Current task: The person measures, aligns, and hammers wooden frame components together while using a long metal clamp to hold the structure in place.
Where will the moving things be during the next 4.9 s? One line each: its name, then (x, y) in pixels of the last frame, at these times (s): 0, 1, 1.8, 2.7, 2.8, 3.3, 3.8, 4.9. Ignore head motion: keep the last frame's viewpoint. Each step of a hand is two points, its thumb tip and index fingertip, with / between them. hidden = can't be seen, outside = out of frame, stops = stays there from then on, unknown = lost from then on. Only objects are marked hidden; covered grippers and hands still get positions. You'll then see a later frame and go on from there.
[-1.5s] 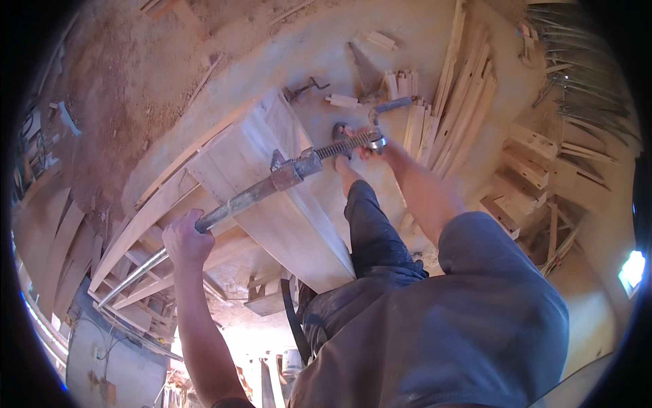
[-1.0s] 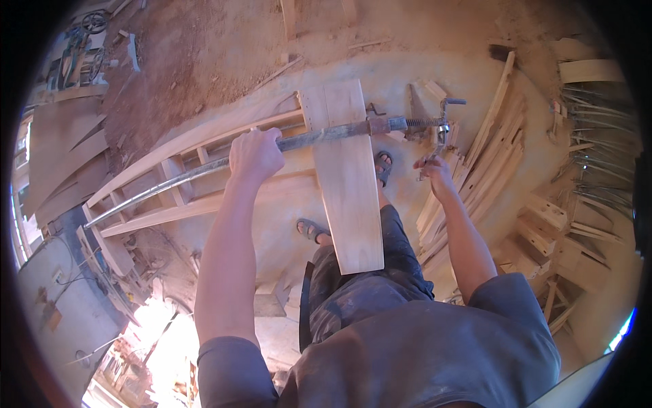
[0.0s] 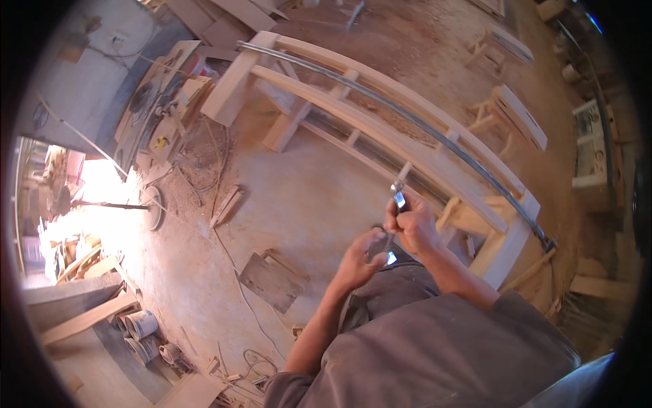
silver wrench: (393, 226) (168, 152) (175, 136) hidden hidden hidden hidden hidden
yellow tape measure: (161, 142) (161, 142) (164, 150) (321, 133) (338, 123) (447, 163) (464, 163) (259, 29)
left hand: (382, 254)/(377, 232) (175, 157)/(178, 157) (167, 149)/(167, 152) (325, 142)/(328, 142) (340, 134)/(341, 133) (436, 167)/(432, 160) (447, 163)/(444, 160) (261, 34)/(262, 35)
right hand: (398, 222)/(392, 213) (294, 111)/(292, 111) (213, 119)/(216, 120) (354, 168)/(356, 171) (399, 212)/(397, 214) (474, 306)/(473, 304) (479, 301)/(476, 298) (357, 222)/(360, 223)

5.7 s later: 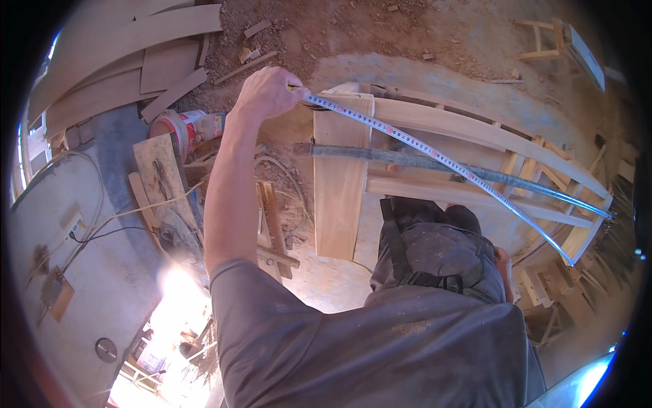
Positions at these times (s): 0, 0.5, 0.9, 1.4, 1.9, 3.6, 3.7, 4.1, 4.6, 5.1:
yellow tape measure: (292, 89) (297, 92) (297, 94) (386, 169) (487, 211) (567, 215) (573, 207) (600, 206) (611, 196) (607, 193)
left hand: (303, 93)/(300, 89) (304, 95)/(300, 92) (304, 94)/(301, 91) (382, 173)/(371, 171) (466, 216)/(456, 212) (319, 232)/(316, 230) (313, 252)/(313, 244) (430, 263)/(426, 261) (499, 242)/(488, 232) (516, 246)/(508, 239)
right hand: (492, 254)/(490, 247) (498, 244)/(496, 239) (509, 235)/(507, 227) (553, 220)/(547, 212) (478, 189)/(474, 195) (562, 205)/(565, 204) (569, 206)/(570, 206) (600, 210)/(599, 210) (612, 198)/(611, 198) (609, 195)/(607, 194)

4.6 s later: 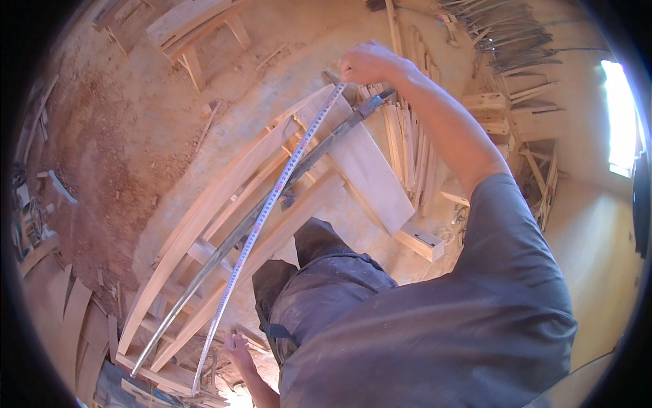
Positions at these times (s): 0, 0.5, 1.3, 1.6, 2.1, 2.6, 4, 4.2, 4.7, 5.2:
yellow tape measure: (346, 78) (340, 83) (337, 84) (341, 149) (329, 239) (244, 375) (219, 399) (211, 406) stops
wooden-handled hammer: hidden hidden hidden hidden hidden hidden (198, 390) (201, 392) (214, 379) (214, 371)
left hand: (239, 337)/(232, 332) (255, 326)/(251, 322) (250, 317)/(243, 311) (256, 321)/(255, 317) (274, 334)/(267, 328) (233, 384)/(234, 371) (218, 404)/(218, 405) (209, 407)/(206, 407) outside/(155, 407) (123, 344)/(113, 338)
right hand: (350, 77)/(353, 77) (345, 81)/(347, 82) (344, 80)/(347, 81) (347, 142)/(352, 142) (329, 245)/(334, 240) (241, 387)/(229, 382) (218, 397)/(211, 391) (216, 399)/(211, 393) (225, 387)/(217, 380) (195, 367)/(198, 370)

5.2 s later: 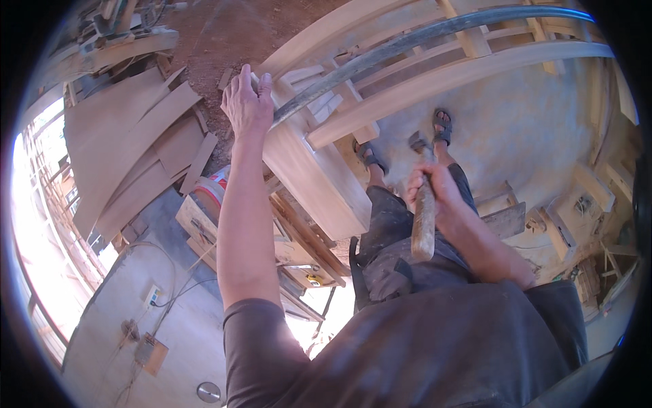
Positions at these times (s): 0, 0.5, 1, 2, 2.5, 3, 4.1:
wooden-handled hammer: (424, 196) (412, 230) (415, 220) (385, 210) (487, 136) (519, 210) (517, 140)
left hand: (263, 78)/(243, 68) (271, 76)/(256, 70) (269, 81)/(254, 75) (266, 73)/(250, 63) (449, 15)/outside (448, 42)/outside (462, 45)/outside
right hand: (415, 165)/(420, 171) (405, 196)/(411, 205) (414, 189)/(415, 196) (378, 171)/(379, 179) (494, 102)/(497, 109) (523, 195)/(523, 194) (520, 100)/(525, 111)

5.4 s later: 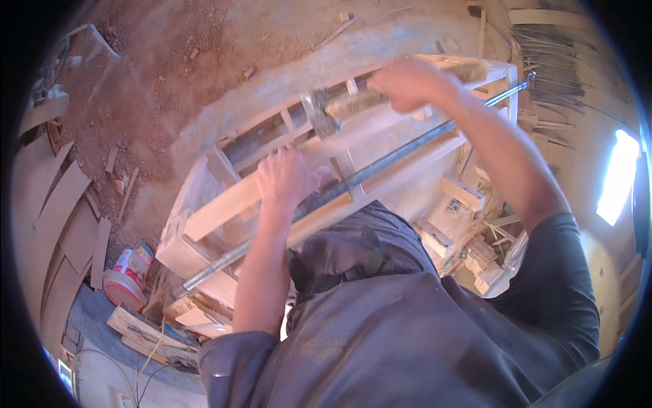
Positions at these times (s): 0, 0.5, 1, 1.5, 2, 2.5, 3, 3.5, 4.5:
wooden-handled hammer: (369, 99) (390, 104) (418, 255) (368, 251) (427, 220) (455, 222) (464, 199) (488, 179) (481, 86)
left hand: (322, 168)/(289, 152) (323, 168)/(289, 151) (344, 147)/(318, 127) (327, 144)/(312, 117) (367, 123)/(353, 106) (427, 61)/(410, 76) (425, 62)/(413, 75) (407, 64)/(391, 65) (412, 72)/(394, 62)
right hand: (396, 94)/(382, 89) (410, 111)/(398, 100) (412, 249)/(415, 256) (361, 234)/(364, 240) (428, 203)/(429, 209) (458, 207)/(458, 212) (464, 184)/(464, 188) (488, 165)/(486, 169) (485, 96)/(480, 91)

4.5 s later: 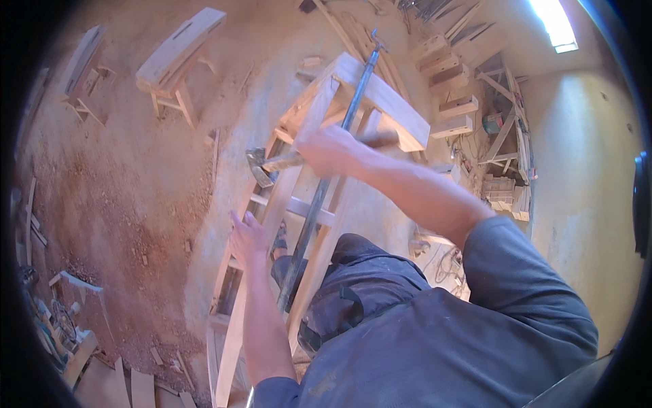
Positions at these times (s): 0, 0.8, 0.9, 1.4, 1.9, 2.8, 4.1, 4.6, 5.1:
wooden-handled hammer: (311, 155) (441, 103) (424, 105) (423, 117) (325, 93) (281, 118) (266, 134) (263, 142) (334, 169)
wooden ladder-like frame: (290, 245) (290, 245) (290, 245) (290, 245) (271, 299) (264, 308) (277, 239) (275, 240) (342, 259)
long metal bar clamp: (301, 247) (301, 247) (301, 247) (301, 247) (280, 306) (269, 315) (286, 247) (281, 244) (355, 267)
left hand: (247, 215)/(233, 213) (282, 175)/(257, 181) (274, 179)/(253, 187) (253, 205)/(251, 221) (247, 225)/(247, 233) (246, 239)/(242, 238) (230, 284)/(233, 287) (225, 279)/(228, 280) (288, 301)/(288, 308)
right hand: (322, 164)/(316, 160) (442, 117)/(442, 118) (435, 114)/(437, 116) (417, 126)/(418, 125) (327, 109)/(316, 95) (288, 126)/(285, 125) (277, 142)/(276, 139) (273, 146)/(275, 140) (346, 174)/(340, 167)

